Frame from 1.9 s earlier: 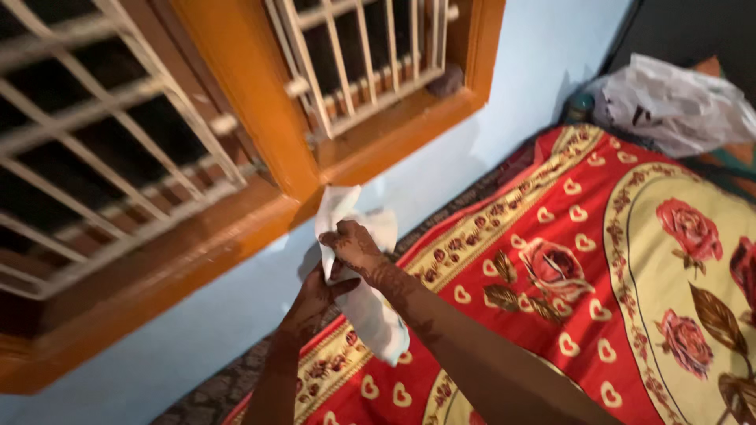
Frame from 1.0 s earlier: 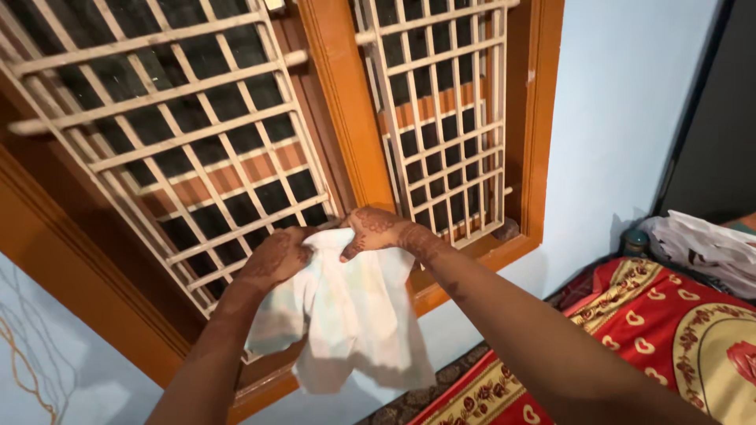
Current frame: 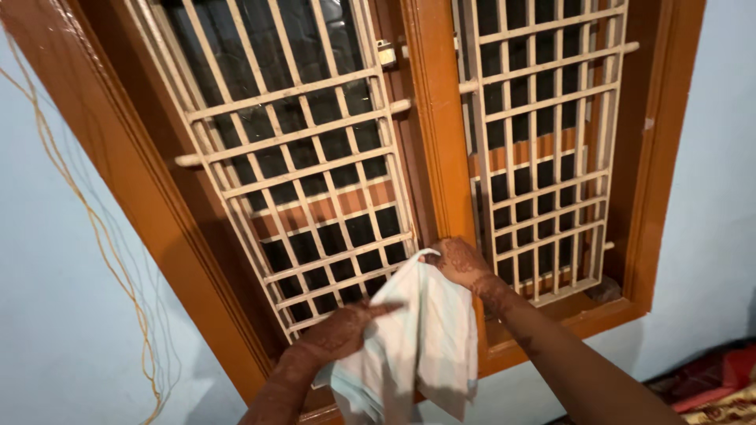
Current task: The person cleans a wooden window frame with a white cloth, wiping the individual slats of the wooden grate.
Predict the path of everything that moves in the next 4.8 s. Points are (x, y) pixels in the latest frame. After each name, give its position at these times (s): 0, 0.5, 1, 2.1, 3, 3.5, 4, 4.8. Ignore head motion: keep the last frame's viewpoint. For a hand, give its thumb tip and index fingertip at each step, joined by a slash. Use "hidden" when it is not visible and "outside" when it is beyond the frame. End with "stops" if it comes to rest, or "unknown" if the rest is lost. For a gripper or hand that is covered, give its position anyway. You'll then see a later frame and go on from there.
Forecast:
white and blue fringed cloth: (408, 336) (394, 354) (379, 342) (418, 241) (390, 229) (391, 246) (391, 241) (407, 284)
left hand: (361, 328)/(414, 304) (369, 314)/(379, 286) (374, 293)/(376, 261) (263, 196)/(231, 166) (283, 208)/(244, 173) (269, 196)/(236, 172) (267, 199)/(237, 176) (260, 199)/(231, 176)
right hand: (419, 256)/(427, 254) (385, 307)/(387, 297) (379, 299)/(376, 288) (425, 236)/(433, 209) (368, 239)/(368, 191) (399, 241)/(379, 199) (389, 237)/(380, 194) (403, 269)/(398, 241)

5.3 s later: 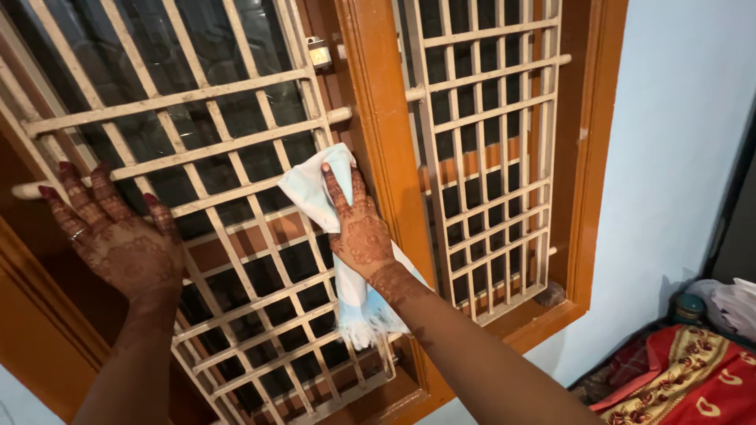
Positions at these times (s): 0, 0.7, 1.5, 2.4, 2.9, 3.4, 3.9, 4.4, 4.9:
white and blue fringed cloth: (345, 236) (348, 287) (332, 260) (333, 273) (353, 297) (351, 269) (355, 303) (321, 259) (319, 288)
left hand: (146, 201)/(97, 165) (137, 203)/(89, 175) (155, 205)/(98, 166) (160, 208)/(104, 168) (151, 205)/(97, 163) (154, 206)/(99, 167) stops
right hand: (338, 234)/(325, 169) (352, 285)/(332, 233) (337, 256)/(317, 205) (342, 269)/(324, 220) (364, 286)/(332, 253) (357, 266)/(315, 231) (345, 288)/(336, 258) (328, 270)/(296, 223) (324, 290)/(280, 263)

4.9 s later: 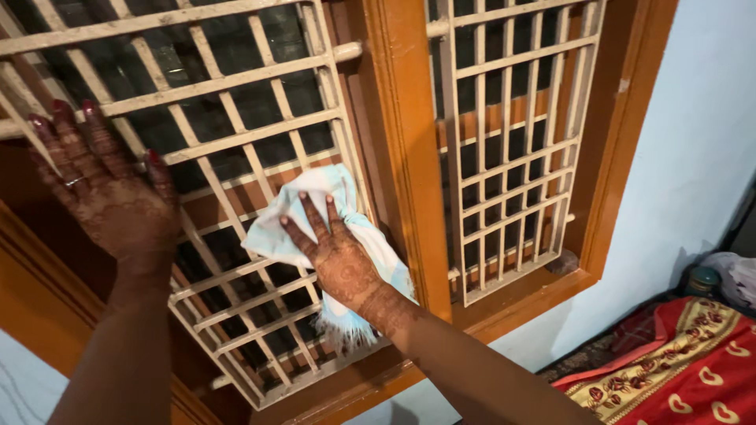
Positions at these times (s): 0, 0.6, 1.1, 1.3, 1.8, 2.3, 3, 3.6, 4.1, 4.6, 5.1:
white and blue fringed cloth: (327, 246) (337, 270) (358, 271) (366, 291) (363, 283) (354, 275) (338, 260) (344, 287) (341, 281) (314, 263) (325, 276)
left hand: (146, 151)/(85, 104) (135, 144)/(76, 99) (139, 146)/(82, 101) (137, 146)/(78, 98) (135, 144)/(75, 96) (134, 145)/(77, 104) (138, 148)/(77, 104) (135, 147)/(70, 98) (132, 137)/(62, 87) (140, 144)/(65, 87) (144, 142)/(70, 87)
right hand: (332, 248)/(286, 217) (341, 273)/(300, 242) (343, 252)/(325, 197) (340, 239)/(333, 217) (349, 267)/(335, 234) (353, 285)/(327, 227) (340, 263)/(302, 223) (331, 286)/(315, 233) (345, 284)/(314, 241) (336, 280)/(297, 217) (352, 294)/(310, 244)

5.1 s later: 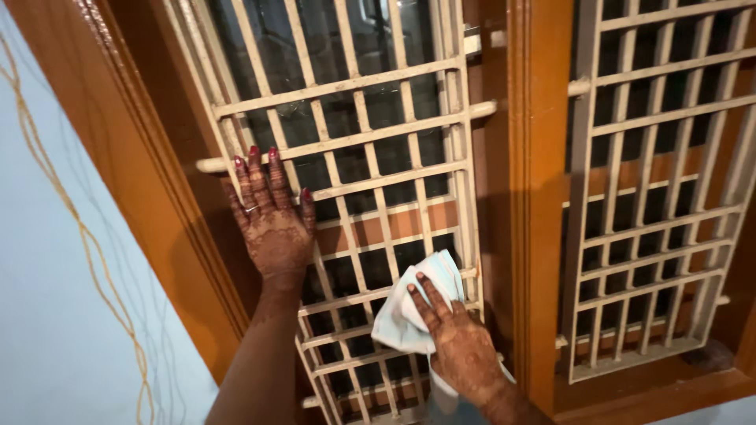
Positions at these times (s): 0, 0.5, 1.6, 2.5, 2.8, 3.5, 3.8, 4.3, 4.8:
white and blue fringed cloth: (425, 321) (449, 319) (448, 339) (443, 327) (444, 315) (448, 318) (451, 319) (458, 342) (464, 248)
right hand: (451, 345)/(415, 288) (467, 327)/(454, 255) (465, 356)/(451, 294) (459, 346)/(445, 286) (468, 321)/(437, 273) (452, 337)/(458, 269) (464, 335)/(463, 272) (485, 365)/(465, 305) (479, 234)/(490, 174)

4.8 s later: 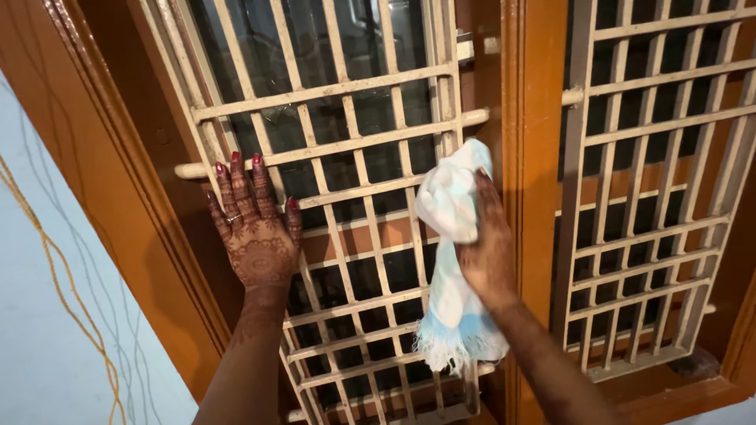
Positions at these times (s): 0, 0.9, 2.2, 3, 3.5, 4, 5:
white and blue fringed cloth: (457, 254) (472, 356) (452, 347) (480, 348) (462, 341) (472, 385) (448, 289)
left hand: (292, 196)/(254, 156) (296, 197)/(259, 155) (298, 195)/(262, 155) (300, 191)/(264, 154) (307, 194)/(269, 155) (321, 201)/(271, 161) (325, 292)/(304, 256)
right hand: (472, 240)/(484, 179) (489, 371)/(490, 328) (468, 360)/(465, 300) (496, 348)/(494, 298) (474, 343)/(474, 285) (488, 401)/(469, 349) (458, 304)/(428, 259)

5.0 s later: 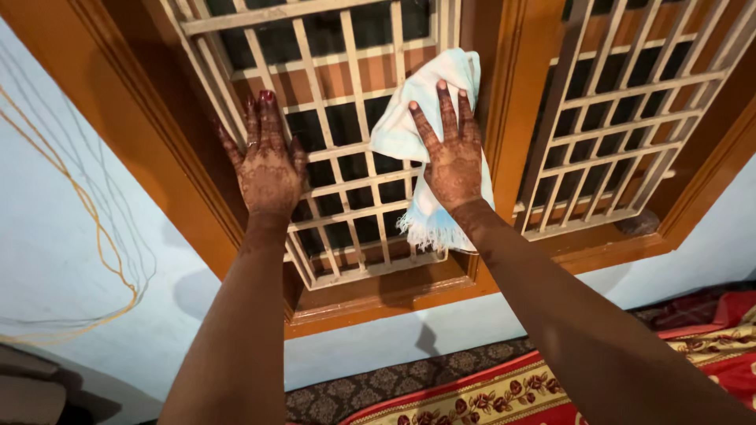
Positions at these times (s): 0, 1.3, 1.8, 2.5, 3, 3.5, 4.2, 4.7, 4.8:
white and blue fringed cloth: (431, 142) (435, 264) (425, 269) (419, 223) (409, 224) (393, 239) (431, 250) (433, 282) (428, 275)
right hand: (440, 158)/(412, 106) (455, 288)/(429, 249) (439, 303)/(424, 253) (426, 231)/(426, 190) (426, 223)/(395, 191) (396, 258)/(402, 207) (450, 255)/(441, 218) (448, 312)/(436, 271) (440, 300)/(431, 254)

